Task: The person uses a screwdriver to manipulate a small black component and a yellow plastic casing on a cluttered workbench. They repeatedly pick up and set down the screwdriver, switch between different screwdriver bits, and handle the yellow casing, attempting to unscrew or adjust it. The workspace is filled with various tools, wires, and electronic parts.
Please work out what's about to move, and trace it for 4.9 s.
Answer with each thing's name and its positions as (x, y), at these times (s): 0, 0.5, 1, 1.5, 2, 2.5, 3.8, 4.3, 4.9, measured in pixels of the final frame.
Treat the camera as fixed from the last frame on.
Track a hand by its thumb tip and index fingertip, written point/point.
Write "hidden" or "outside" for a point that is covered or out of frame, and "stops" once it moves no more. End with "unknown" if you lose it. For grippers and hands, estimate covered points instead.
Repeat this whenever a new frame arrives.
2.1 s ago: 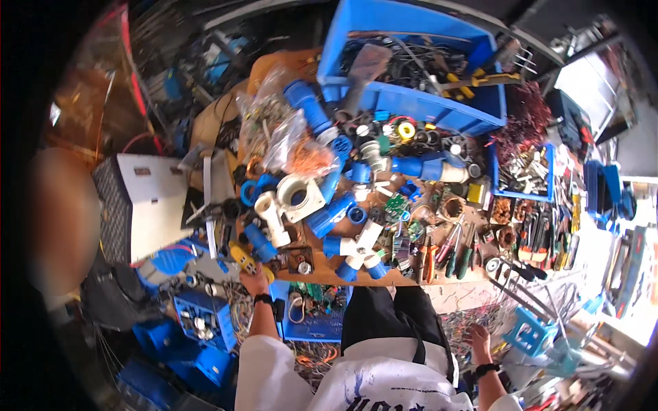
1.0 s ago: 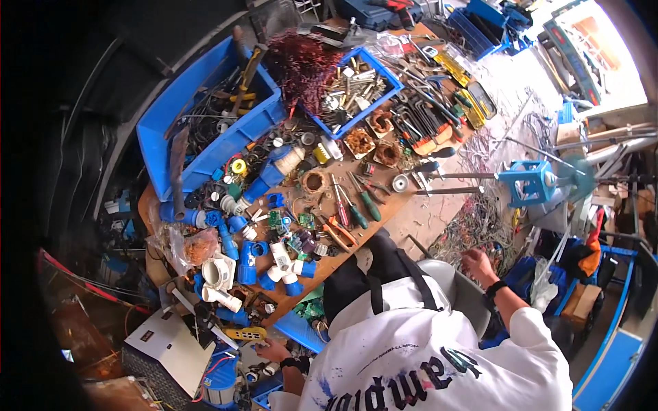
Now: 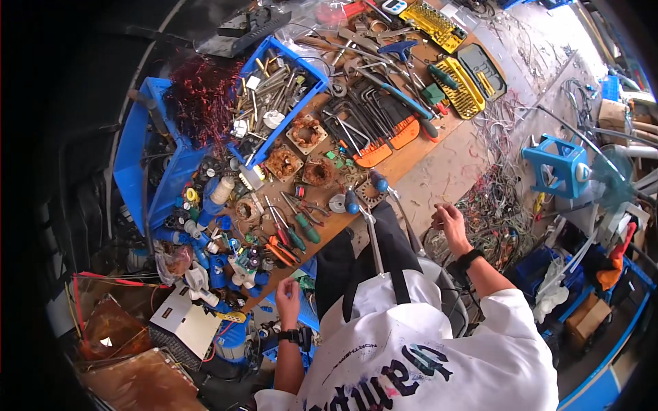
left hand: (294, 282)/(292, 279) (289, 319)/(288, 317) (305, 345)/(306, 346) (312, 350)/(314, 350) (311, 350)/(313, 351) (311, 349)/(312, 348) (314, 350)/(317, 350) (310, 346)/(311, 345) (311, 342)/(312, 341)
right hand: (440, 207)/(436, 208) (422, 187)/(418, 189) (416, 166)/(414, 158) (397, 149)/(396, 137) (391, 142)/(389, 140) (422, 115)/(423, 114) (437, 114)/(429, 120) (439, 115)/(428, 122) (433, 123)/(426, 129)

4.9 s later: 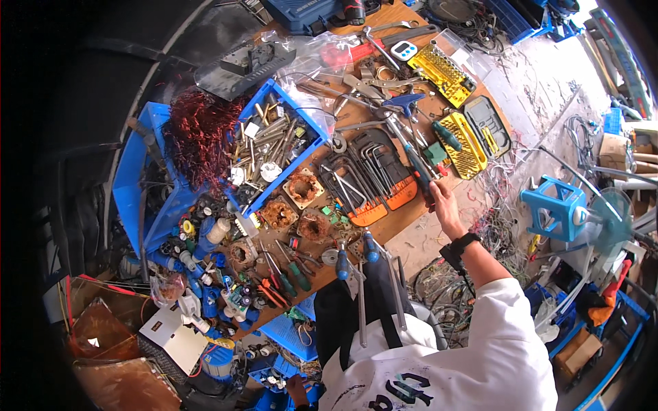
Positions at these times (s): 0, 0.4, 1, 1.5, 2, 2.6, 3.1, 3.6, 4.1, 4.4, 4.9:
green-handled socket screwdriver: (445, 135) (445, 135) (445, 135) (445, 136) (445, 155) (398, 292) outside (251, 396) (236, 390) (237, 393) (262, 386)
long tool with blue and grey handle: (412, 156) (413, 157) (396, 164) stops
left hand: (297, 376)/(298, 375) (298, 375)/(299, 374) (294, 371)/(295, 369) (295, 372)/(295, 369) (294, 376)/(294, 374) (294, 369)/(260, 333) outside (232, 376)/(230, 371) (235, 368)/(238, 364) (236, 370)/(239, 366) (239, 314)/(240, 311)
right hand: (432, 182)/(425, 187) (427, 189)/(430, 185) (400, 207)/(408, 197) (447, 150)/(460, 139) (458, 170)/(450, 171) (429, 288)/(405, 266) (378, 372)/(361, 349) (300, 397)/(303, 374) (261, 401)/(273, 381) (260, 403)/(273, 385) (285, 403)/(293, 385)

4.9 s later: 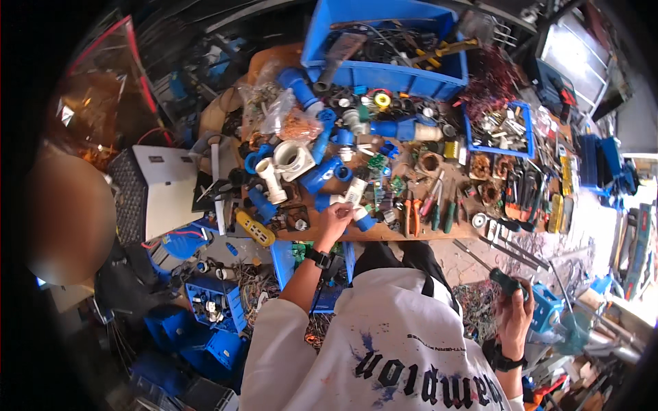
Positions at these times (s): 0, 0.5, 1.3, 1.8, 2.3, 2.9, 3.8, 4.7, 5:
yellow plastic casing: (255, 228) (254, 221) (247, 215) (351, 245) (397, 263) (336, 248) (313, 277) (295, 232) (257, 214)
green-handled socket screwdriver: (496, 274) (506, 283) (492, 272) (481, 299) (493, 312) (487, 283) (492, 286) (489, 293) (501, 291)
left hand: (353, 212)/(351, 210) (272, 225)/(255, 236) (241, 243)/(264, 225) (321, 295)/(362, 250) (356, 314)/(386, 262) (302, 290)/(343, 256) (278, 317)/(343, 280) (287, 273)/(312, 233) (268, 232)/(270, 223)
right hand: (521, 290)/(516, 280) (528, 300)/(527, 288) (525, 287)/(519, 275) (507, 333)/(513, 290) (512, 344)/(520, 304) (521, 281)/(500, 279) (518, 280)/(496, 277) (515, 286)/(496, 287) (519, 283)/(497, 281)

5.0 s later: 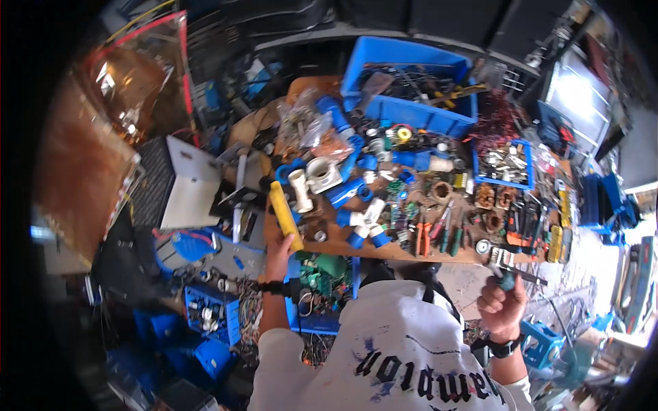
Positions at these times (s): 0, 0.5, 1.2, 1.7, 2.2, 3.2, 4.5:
yellow plastic casing: (285, 216) (274, 232) (268, 234) (281, 234) (393, 250) stops
green-handled socket screwdriver: (504, 278) (520, 284) (525, 287) (568, 299) (576, 301) (576, 267) (570, 272)
left hand: (291, 235)/(292, 230) (286, 239)/(277, 245) (278, 236)/(268, 244) (297, 240)/(288, 244) (461, 208)/(447, 198) (567, 220)/(565, 215) (566, 210)/(567, 209)
right hand: (519, 274)/(500, 272) (536, 280)/(516, 284) (548, 296)/(531, 297) (579, 311)/(572, 305) (583, 313)/(577, 307) (580, 274)/(576, 270) (574, 273)/(569, 275)

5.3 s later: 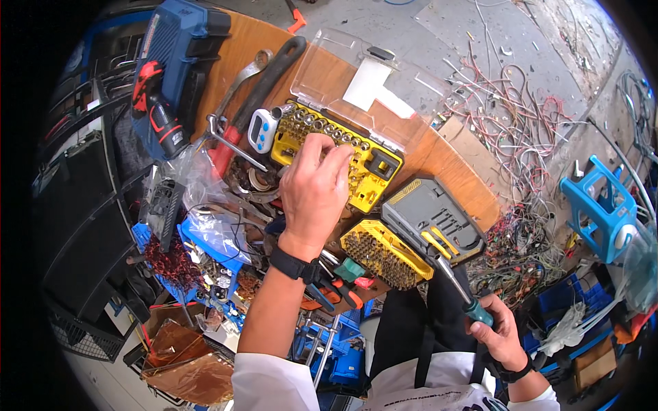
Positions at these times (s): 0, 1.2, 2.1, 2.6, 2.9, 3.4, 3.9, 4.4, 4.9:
green-handled socket screwdriver: hidden (444, 366) outside outside outside outside outside outside outside
small metal screwdriver bit: (351, 150) (333, 391) hidden hidden hidden hidden hidden hidden hidden
left hand: (345, 160)/(348, 151) (303, 388)/(308, 376) unknown

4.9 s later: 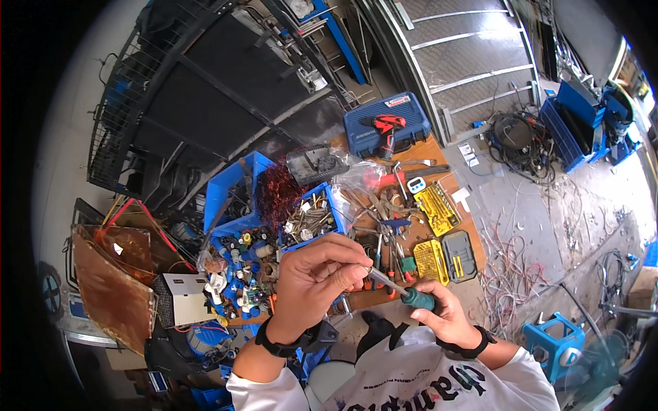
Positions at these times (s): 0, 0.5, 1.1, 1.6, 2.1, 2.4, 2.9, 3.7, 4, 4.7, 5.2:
green-handled socket screwdriver: (407, 295) (404, 295) (391, 299) (411, 294) (450, 289) (449, 286) stops
small metal screwdriver bit: (368, 269) (379, 282) (359, 303) (391, 262) (428, 260) (429, 255) (430, 253) (434, 251) stops
left hand: (360, 271)/(367, 262) (376, 290)/(380, 273) (356, 306)/(360, 296) (391, 264)/(390, 255) (427, 263)/(425, 256) (431, 256)/(425, 252) (430, 254)/(428, 251) (435, 250)/(429, 249) (433, 250)/(425, 250) (435, 247)/(431, 243) (433, 245)/(427, 242)
right hand: (411, 316)/(413, 295) (406, 312)/(402, 294) (391, 314)/(388, 292) (417, 305)/(417, 289) (455, 297)/(455, 287) (454, 293)/(455, 283) stops

